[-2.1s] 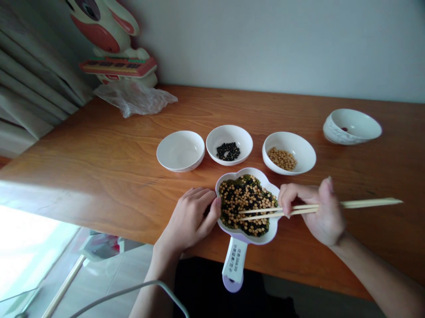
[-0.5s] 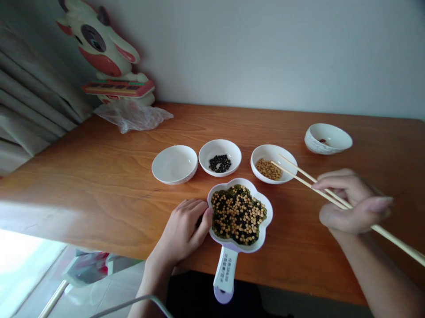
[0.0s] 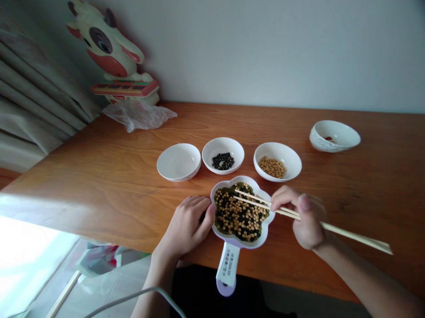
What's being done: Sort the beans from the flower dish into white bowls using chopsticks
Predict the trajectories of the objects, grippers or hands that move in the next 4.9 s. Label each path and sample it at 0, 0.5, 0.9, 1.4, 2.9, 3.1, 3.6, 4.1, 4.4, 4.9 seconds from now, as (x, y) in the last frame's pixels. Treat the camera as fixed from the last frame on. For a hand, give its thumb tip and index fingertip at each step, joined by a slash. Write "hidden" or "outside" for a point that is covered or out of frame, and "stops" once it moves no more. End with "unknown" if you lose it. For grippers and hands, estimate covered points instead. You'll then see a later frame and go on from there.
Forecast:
pair of wooden chopsticks: (312, 222) (305, 219) (302, 215) (311, 215) (320, 214) (308, 213) (299, 215) (308, 217) (302, 213) (302, 212)
right hand: (306, 196)/(275, 215) (297, 200)/(271, 217) (292, 194)/(269, 214) (309, 192)/(276, 213) (326, 188)/(284, 216) (307, 192)/(275, 214) (291, 194)/(268, 213) (299, 196)/(273, 216) (299, 192)/(271, 213) (291, 190)/(270, 212)

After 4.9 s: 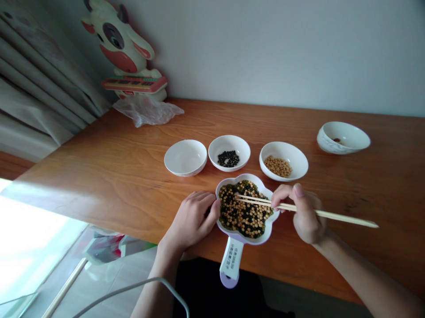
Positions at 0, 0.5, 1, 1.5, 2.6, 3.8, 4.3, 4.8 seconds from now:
pair of wooden chopsticks: (307, 210) (313, 211) (313, 212) (311, 214) (310, 215) (305, 211) (309, 211) (327, 214)
right hand: (297, 189)/(275, 209) (308, 189)/(279, 210) (305, 192)/(277, 211) (306, 193)/(276, 212) (309, 194)/(276, 212) (302, 192)/(274, 210) (311, 189)/(277, 212) (334, 190)/(289, 212)

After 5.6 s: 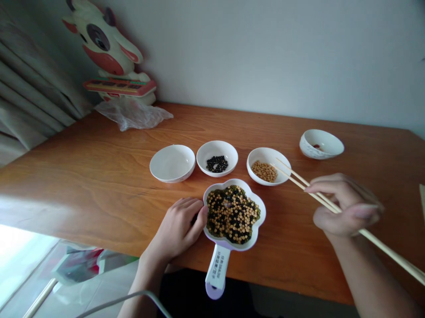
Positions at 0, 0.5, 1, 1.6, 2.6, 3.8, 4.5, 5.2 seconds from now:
pair of wooden chopsticks: (348, 219) (304, 219) (287, 215) (288, 217) (287, 217) (287, 216) (287, 216) (324, 230)
right hand: (361, 205)/(303, 193) (308, 198)/(269, 217) (285, 196)/(258, 214) (285, 197)/(259, 216) (286, 196)/(259, 216) (284, 196)/(258, 217) (284, 194)/(259, 217) (326, 224)/(281, 207)

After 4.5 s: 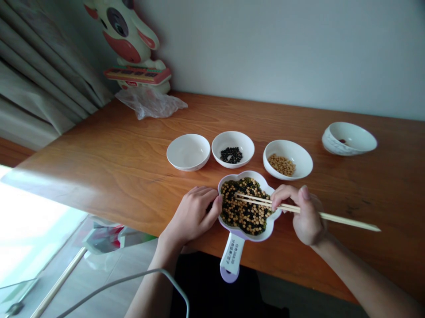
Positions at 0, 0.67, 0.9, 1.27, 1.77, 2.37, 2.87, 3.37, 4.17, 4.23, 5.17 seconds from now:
pair of wooden chopsticks: (308, 212) (354, 230) (355, 222) (354, 223) (311, 216) (315, 216) (300, 226) (309, 221) (308, 215) (309, 215) (337, 210)
right hand: (307, 190)/(275, 212) (358, 224)/(302, 202) (352, 209)/(310, 187) (368, 208)/(304, 204) (312, 196)/(276, 214) (315, 193)/(279, 214) (281, 214)/(267, 221) (288, 203)/(274, 212) (294, 195)/(275, 207) (295, 194)/(275, 206) (346, 187)/(300, 201)

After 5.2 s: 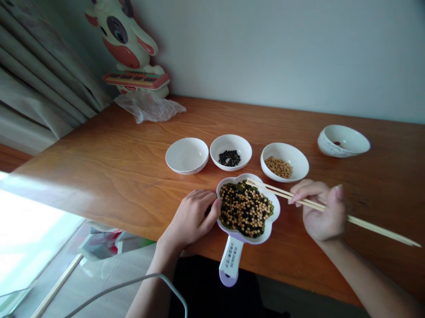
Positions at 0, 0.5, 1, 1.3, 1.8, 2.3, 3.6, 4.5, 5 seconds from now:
pair of wooden chopsticks: (332, 212) (350, 216) (343, 232) (321, 232) (344, 219) (323, 210) (325, 214) (321, 211) (323, 210)
right hand: (339, 189)/(296, 203) (359, 200)/(312, 187) (346, 213)/(293, 210) (305, 216)/(280, 214) (344, 192)/(299, 220) (326, 183)/(298, 220) (334, 187)/(291, 220) (330, 186)/(287, 214) (339, 185)/(290, 213)

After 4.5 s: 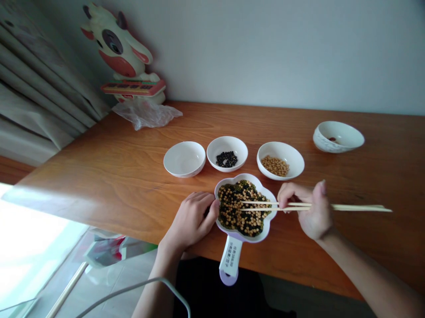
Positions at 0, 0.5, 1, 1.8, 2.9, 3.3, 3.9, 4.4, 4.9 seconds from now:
pair of wooden chopsticks: (315, 207) (317, 206) (362, 218) (321, 218) (311, 209) (311, 208) (309, 206) stops
right hand: (322, 182)/(284, 211) (330, 180)/(287, 211) (410, 229)/(320, 204) (316, 197)/(280, 216) (307, 187)/(276, 209) (312, 185)/(277, 208) stops

